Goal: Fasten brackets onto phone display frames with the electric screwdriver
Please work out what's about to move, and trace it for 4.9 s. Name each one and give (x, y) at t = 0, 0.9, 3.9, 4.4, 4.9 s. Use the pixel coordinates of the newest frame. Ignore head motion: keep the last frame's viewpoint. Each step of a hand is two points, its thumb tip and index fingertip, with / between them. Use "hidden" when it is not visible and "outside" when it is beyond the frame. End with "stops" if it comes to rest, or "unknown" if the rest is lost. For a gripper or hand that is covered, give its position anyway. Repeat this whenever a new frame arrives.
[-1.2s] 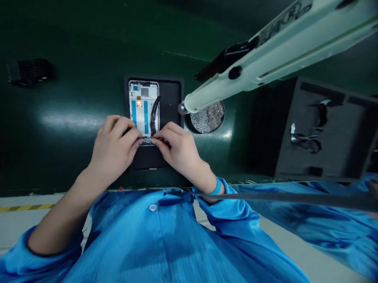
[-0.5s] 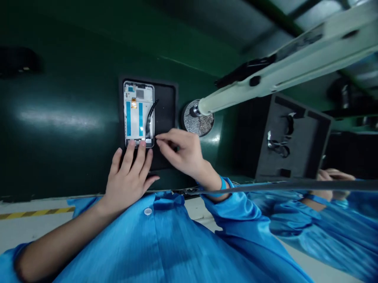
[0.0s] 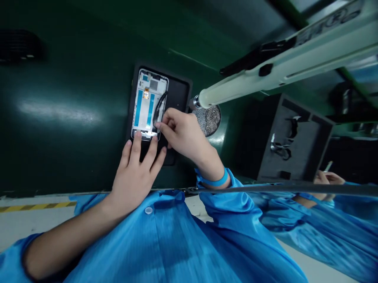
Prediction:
white electric screwdriver: (283, 67) (309, 97) hidden hidden (290, 116)
black tray with phone display frame: (159, 115) (159, 115) (157, 112) (159, 115) (150, 74)
left hand: (156, 168)/(163, 147) (158, 168)/(163, 145) (139, 175)/(141, 165) (137, 173)/(141, 160) (131, 133)/(134, 117)
right hand: (158, 125)/(165, 131) (236, 88)/(237, 73) unknown

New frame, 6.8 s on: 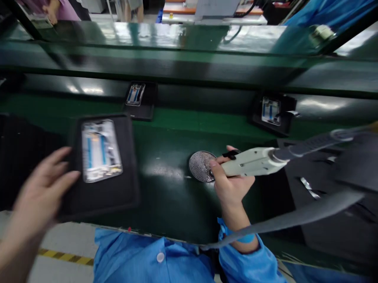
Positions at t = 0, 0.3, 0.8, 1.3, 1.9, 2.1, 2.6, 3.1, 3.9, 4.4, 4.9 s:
white electric screwdriver: (248, 164) (240, 148) (210, 157) stops
black tray with phone display frame: (102, 164) (155, 167) (161, 162) stops
small phone bracket: hidden hidden hidden hidden hidden hidden (107, 141) (152, 183) (160, 182) stops
left hand: (99, 169)/(90, 153) (136, 170)/(131, 160) (126, 169)/(126, 160) (167, 207)/(168, 191) (166, 209)/(174, 194) (168, 210)/(174, 197) (104, 144)/(106, 142) (136, 184)/(145, 182) (157, 181)/(156, 179) (158, 180)/(155, 176) (155, 178)/(157, 172)
right hand: (209, 160)/(219, 157) (205, 161)/(218, 154) (172, 189)/(169, 185) (170, 176)/(168, 177) (171, 179)/(174, 179) (171, 178)/(173, 180) (167, 178)/(170, 177) unknown

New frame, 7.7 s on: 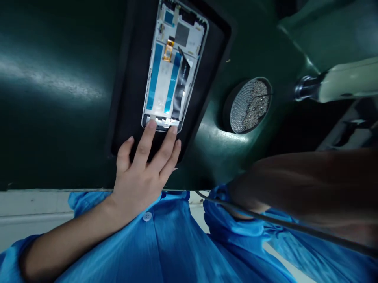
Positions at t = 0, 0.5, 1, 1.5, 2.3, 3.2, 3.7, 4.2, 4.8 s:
small phone bracket: (162, 123) (160, 123) (164, 122) (166, 122) (163, 122) (159, 121) (162, 120) (161, 126) (155, 117)
left hand: (169, 166)/(183, 145) (137, 134)/(153, 119) unknown

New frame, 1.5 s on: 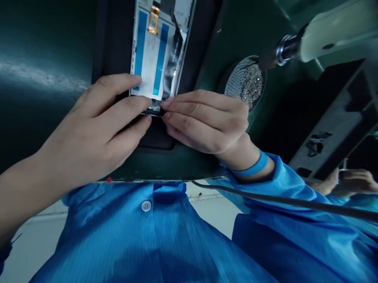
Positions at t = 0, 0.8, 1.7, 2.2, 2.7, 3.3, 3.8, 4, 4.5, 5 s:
white electric screwdriver: (340, 30) (340, 30) (340, 30) (340, 30) (340, 30) (340, 30) (340, 30) (340, 30) hidden outside
small phone bracket: (155, 106) (152, 106) (148, 106) (151, 105) (151, 113) (143, 102) (148, 106) (149, 105) (141, 105) (142, 104)
left hand: (139, 136)/(150, 120) (132, 121)/(150, 105) (124, 123)/(142, 116) (130, 135)/(152, 124) (139, 135)/(145, 121) (134, 130)/(144, 113) (154, 154)/(152, 121) (165, 161)/(167, 128) (156, 156)/(172, 125) (159, 153)/(173, 120)
right hand: (173, 126)/(158, 124) (168, 119)/(159, 120) (164, 128)/(158, 128) (167, 126)/(161, 128) (180, 137)/(157, 139) (165, 122)/(159, 125) (166, 137)/(158, 128) (178, 135)/(162, 129) unknown

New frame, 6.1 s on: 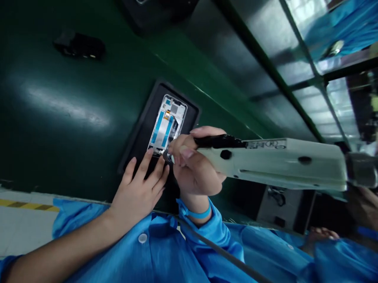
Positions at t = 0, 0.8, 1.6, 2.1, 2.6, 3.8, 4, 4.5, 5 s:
white electric screwdriver: (269, 163) (247, 160) (280, 180) (273, 182) (254, 182) (254, 149) (253, 154) (290, 182) (277, 182)
left hand: (161, 185)/(169, 166) (163, 185)/(168, 167) (160, 172)/(164, 165) (160, 170)/(163, 167) (158, 170)/(161, 169) (160, 184)/(169, 170) (164, 183)/(165, 168) (157, 171)/(162, 167) (159, 170)/(161, 167)
right hand: (186, 144)/(188, 116) (174, 146)/(182, 137) (199, 177)/(213, 164) (194, 178)/(205, 168) (186, 182)/(199, 163) (174, 143)/(185, 134) (178, 145)/(189, 136) (196, 173)/(207, 172) (194, 180)/(204, 171)

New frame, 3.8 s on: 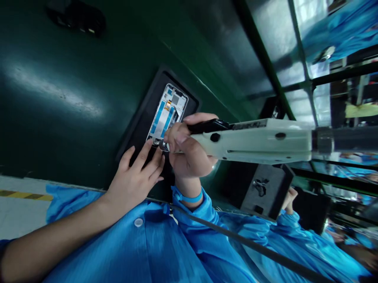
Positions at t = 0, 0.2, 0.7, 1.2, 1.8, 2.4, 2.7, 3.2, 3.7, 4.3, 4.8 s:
white electric screwdriver: (248, 141) (250, 145) (287, 173) (280, 174) (280, 174) (276, 176) (288, 179) (249, 146) (241, 144) (286, 173) (282, 178)
left hand: (157, 174)/(166, 160) (161, 173)/(163, 158) (155, 160)/(160, 156) (157, 160)/(159, 156) (157, 160)/(158, 156) (156, 160)/(157, 156) (159, 162)/(159, 154) (156, 174)/(164, 161) (157, 174)/(164, 162) (154, 159)/(160, 156) (157, 159)/(160, 157)
right hand: (176, 131)/(187, 123) (180, 132)/(192, 124) (198, 159)/(208, 158) (196, 165)/(206, 157) (196, 163)/(207, 154) (196, 165)/(204, 158) (203, 162)/(213, 155) (180, 132)/(190, 125) (172, 132)/(184, 124) (198, 162)/(206, 157) (194, 167)/(207, 155)

